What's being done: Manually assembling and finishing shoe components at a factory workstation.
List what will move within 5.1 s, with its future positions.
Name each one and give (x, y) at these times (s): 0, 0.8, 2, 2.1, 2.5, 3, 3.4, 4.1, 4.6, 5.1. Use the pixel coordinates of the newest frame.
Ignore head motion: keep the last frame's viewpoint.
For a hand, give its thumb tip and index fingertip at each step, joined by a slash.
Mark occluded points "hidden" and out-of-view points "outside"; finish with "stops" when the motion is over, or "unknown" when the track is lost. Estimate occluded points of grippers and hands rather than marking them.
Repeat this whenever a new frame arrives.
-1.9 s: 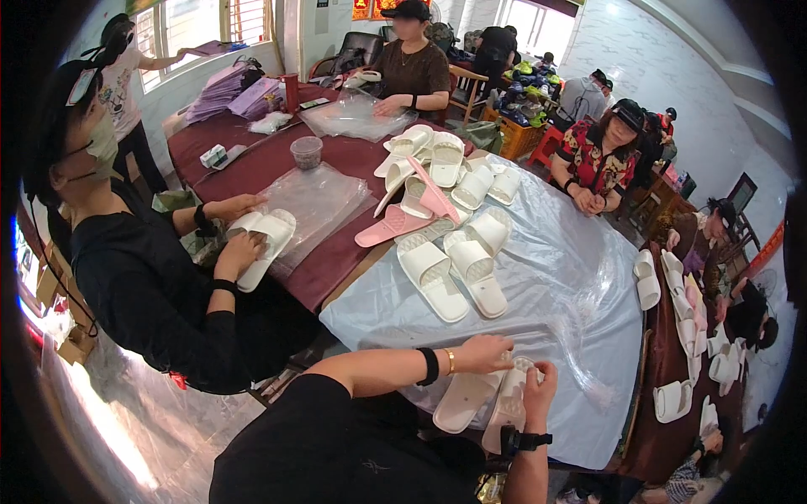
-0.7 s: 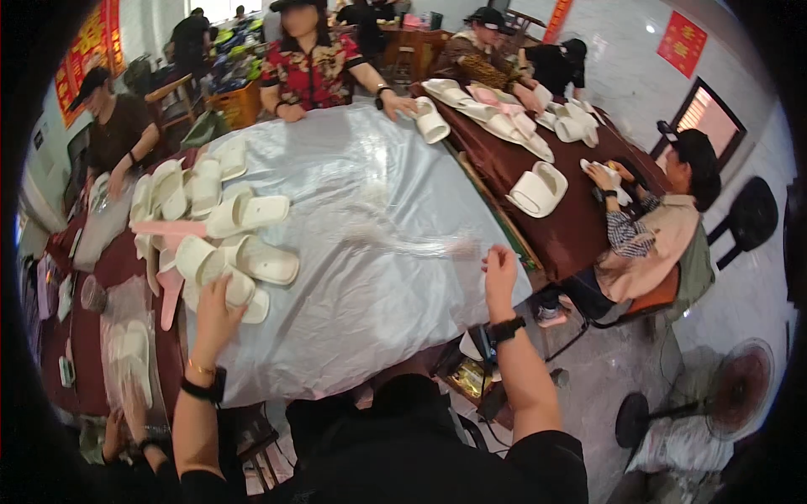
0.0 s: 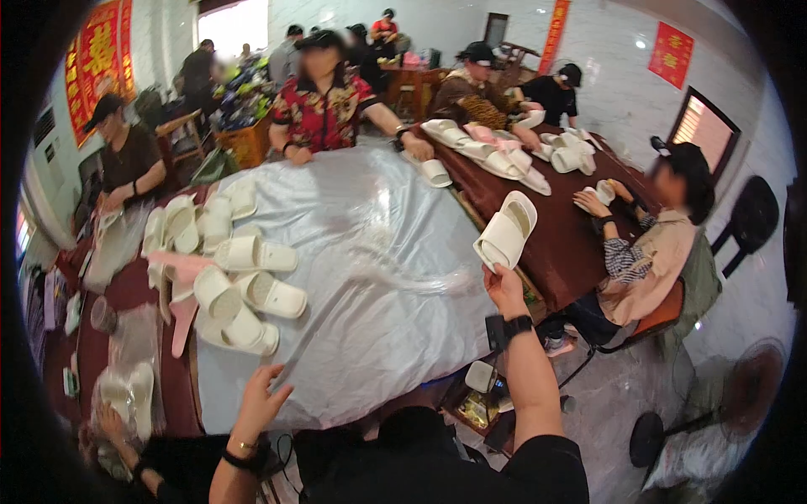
white slide slipper: (502, 239) (328, 384) (328, 373) (326, 370) (334, 362) stops
white slide slipper: (512, 223) (354, 334) (381, 354) stops
thin clear plastic tie: hidden hidden hidden hidden hidden (446, 252) (395, 293) (405, 295) (327, 297) (356, 370)
left hand: (292, 391)/(282, 368) (320, 414)/(324, 388) (344, 346)/(330, 318) (354, 370)/(343, 341) (370, 386)/(361, 354) (364, 367)/(358, 340) (391, 314)/(391, 288) (398, 304)/(401, 299) (318, 292)/(319, 282) (341, 360)/(345, 358)
right hand: (495, 264)/(493, 257) (378, 355)/(391, 330) (407, 294)/(403, 276) (421, 273)/(418, 262) (426, 264)/(425, 264) (448, 248)/(445, 245) (403, 299)/(402, 296) (414, 297)/(412, 292) (430, 277)/(428, 267) (366, 376)/(359, 366)

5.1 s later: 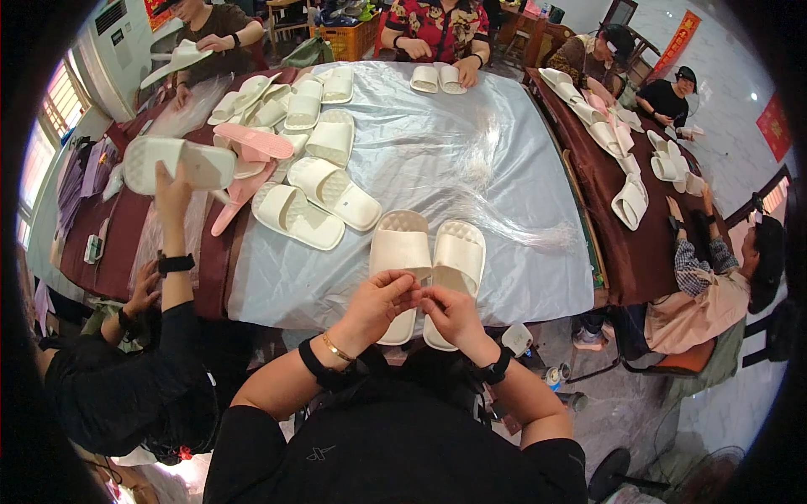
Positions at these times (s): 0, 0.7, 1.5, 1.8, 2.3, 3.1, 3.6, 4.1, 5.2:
white slide slipper: (398, 271) (398, 271) (398, 271) (398, 271) (398, 271) (398, 271) (398, 271) (398, 271) (404, 296)
thin clear plastic tie: (417, 292) (416, 325) (423, 293) (426, 281) (430, 289) (423, 292) (425, 282) (424, 280) (414, 265)
left hand: (406, 277)/(410, 276) (391, 334)/(387, 343) (400, 308)/(397, 289) (410, 310)/(413, 286) (407, 316)/(411, 299) (393, 315)/(402, 301) (405, 295)/(401, 296) (411, 290)/(415, 281) (399, 248)/(391, 251)
right hand: (424, 302)/(420, 289) (448, 324)/(443, 314) (448, 292)/(449, 283) (447, 290)/(448, 282) (443, 289)/(446, 277) (442, 293)/(448, 271) (448, 304)/(447, 281) (429, 291)/(431, 288) (430, 287)/(433, 287)

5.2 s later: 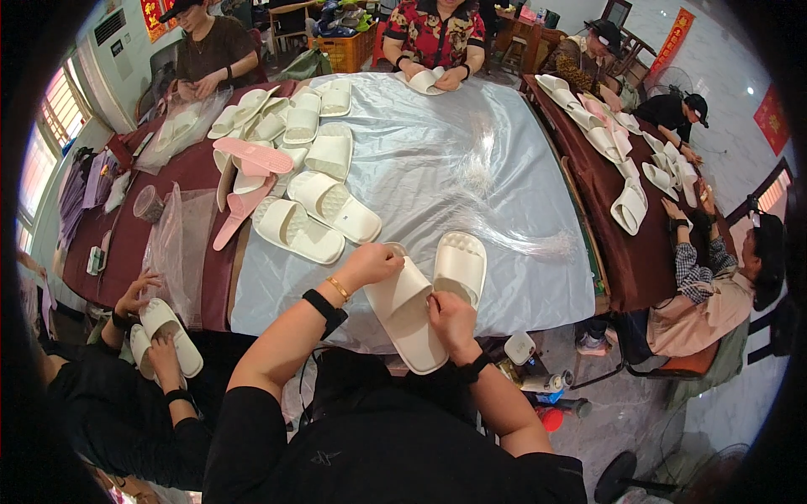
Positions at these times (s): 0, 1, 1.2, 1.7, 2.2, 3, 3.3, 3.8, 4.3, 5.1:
white slide slipper: (456, 287) (459, 288) (459, 287) (462, 287) (453, 305) stops
thin clear plastic tie: (416, 277) (442, 257) (446, 256) (451, 255) (449, 247) (434, 250) stops
left hand: (401, 261)/(393, 264) (442, 242)/(440, 239) (448, 244)/(446, 242) (454, 243)/(455, 244) (443, 252)/(443, 252) (427, 251)/(432, 245) (427, 251)/(429, 247) (427, 253)/(429, 249) stops
right hand: (431, 299)/(435, 299) (438, 300)/(441, 281) (438, 301)/(441, 281) (443, 304)/(445, 285) (459, 248)/(459, 238) (443, 252)/(442, 251) (439, 254)/(438, 253) (438, 256)/(439, 255) (441, 257)/(443, 249) (436, 259)/(436, 257)

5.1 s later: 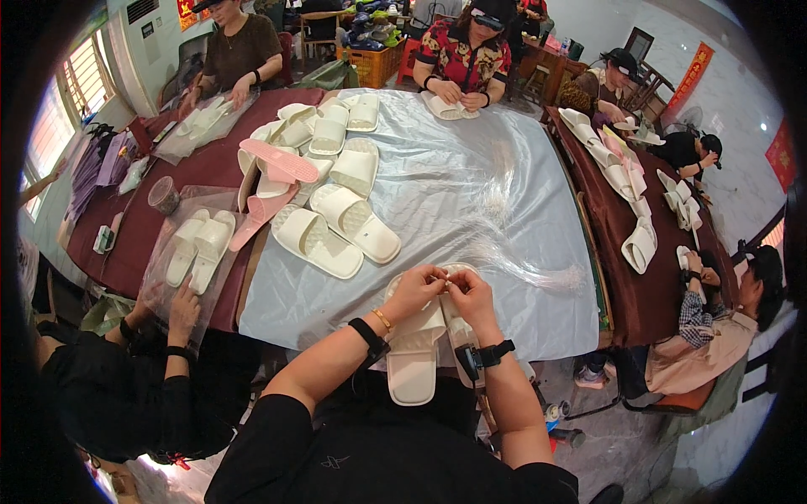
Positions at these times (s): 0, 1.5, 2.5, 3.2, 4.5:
white slide slipper: (414, 340) (378, 322) (377, 291) (328, 208) (272, 223)
white slide slipper: (464, 330) (430, 329) (420, 322) (376, 244) (336, 218)
white slide slipper: (639, 246) (639, 246) (639, 246) (636, 253) (390, 307)
white slide slipper: (642, 248) (642, 248) (642, 248) (637, 258) (463, 303)
left hand: (442, 281)/(443, 278) (414, 330)/(398, 324) (406, 313)/(392, 310) (356, 229)/(336, 236) (359, 337)/(363, 338)
right hand: (451, 284)/(451, 281) (466, 324)/(463, 329) (566, 275)/(564, 269) (624, 274)/(632, 273) (491, 343)/(493, 338)

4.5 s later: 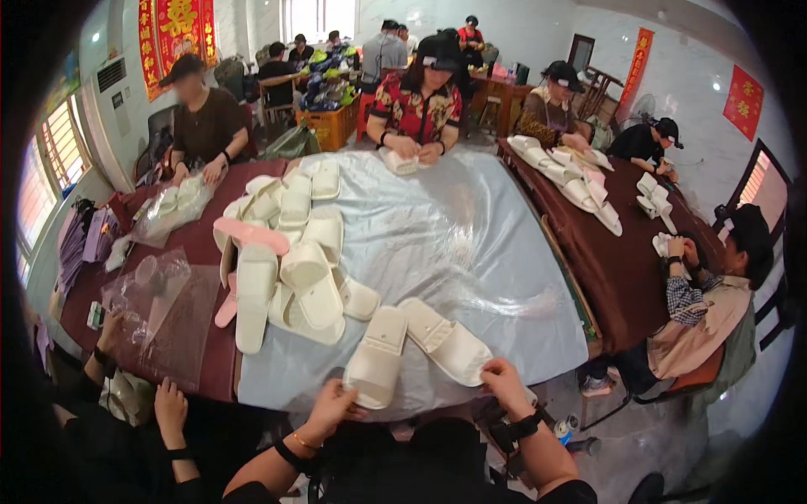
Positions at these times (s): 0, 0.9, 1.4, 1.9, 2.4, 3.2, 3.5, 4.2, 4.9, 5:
white slide slipper: (376, 357) (397, 371) (412, 363) (403, 372) (393, 367) stops
white slide slipper: (445, 341) (432, 356) (427, 321) (447, 351) (436, 352) stops
left hand: (353, 388)/(356, 389) (386, 392)/(377, 370) (357, 361)/(363, 356) (391, 380)/(375, 355) (379, 362)/(366, 344) (380, 359)/(370, 343) (378, 362)/(369, 346) stops
right hand: (482, 374)/(483, 369) (431, 377)/(423, 370) (454, 347)/(444, 332) (466, 350)/(475, 328) (487, 316)/(489, 306) (500, 301)/(503, 299) (499, 300)/(502, 298) (503, 293)/(504, 291) (498, 295)/(501, 289) (498, 297)/(501, 291)

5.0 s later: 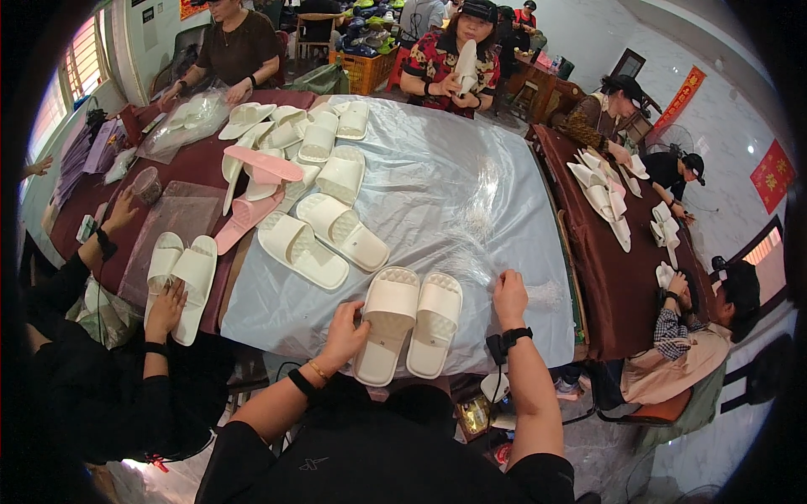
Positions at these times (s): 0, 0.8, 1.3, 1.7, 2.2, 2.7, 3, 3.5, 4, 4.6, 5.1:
thin clear plastic tie: hidden (513, 262) (482, 284) (462, 302) (421, 312) (395, 356) (401, 365) (390, 341) (394, 305) stops
left hand: (366, 323)/(361, 304) (367, 323)/(363, 306) (403, 313)/(402, 285) (456, 314)/(450, 312) (418, 313)/(411, 320) (390, 358)/(380, 360) (381, 325)/(380, 322) (374, 286)/(372, 276) (404, 281)/(393, 281) (409, 282)/(403, 282) (408, 278)/(406, 278)
right hand: (500, 282)/(504, 276) (522, 262)/(521, 259) (493, 290)/(490, 285) (470, 309)/(466, 303) (522, 285)/(521, 279) (401, 366)/(399, 361) (408, 371)/(408, 377) (396, 346)/(390, 356) (391, 318)/(384, 323) (390, 315)/(384, 322) (386, 326)/(383, 333)

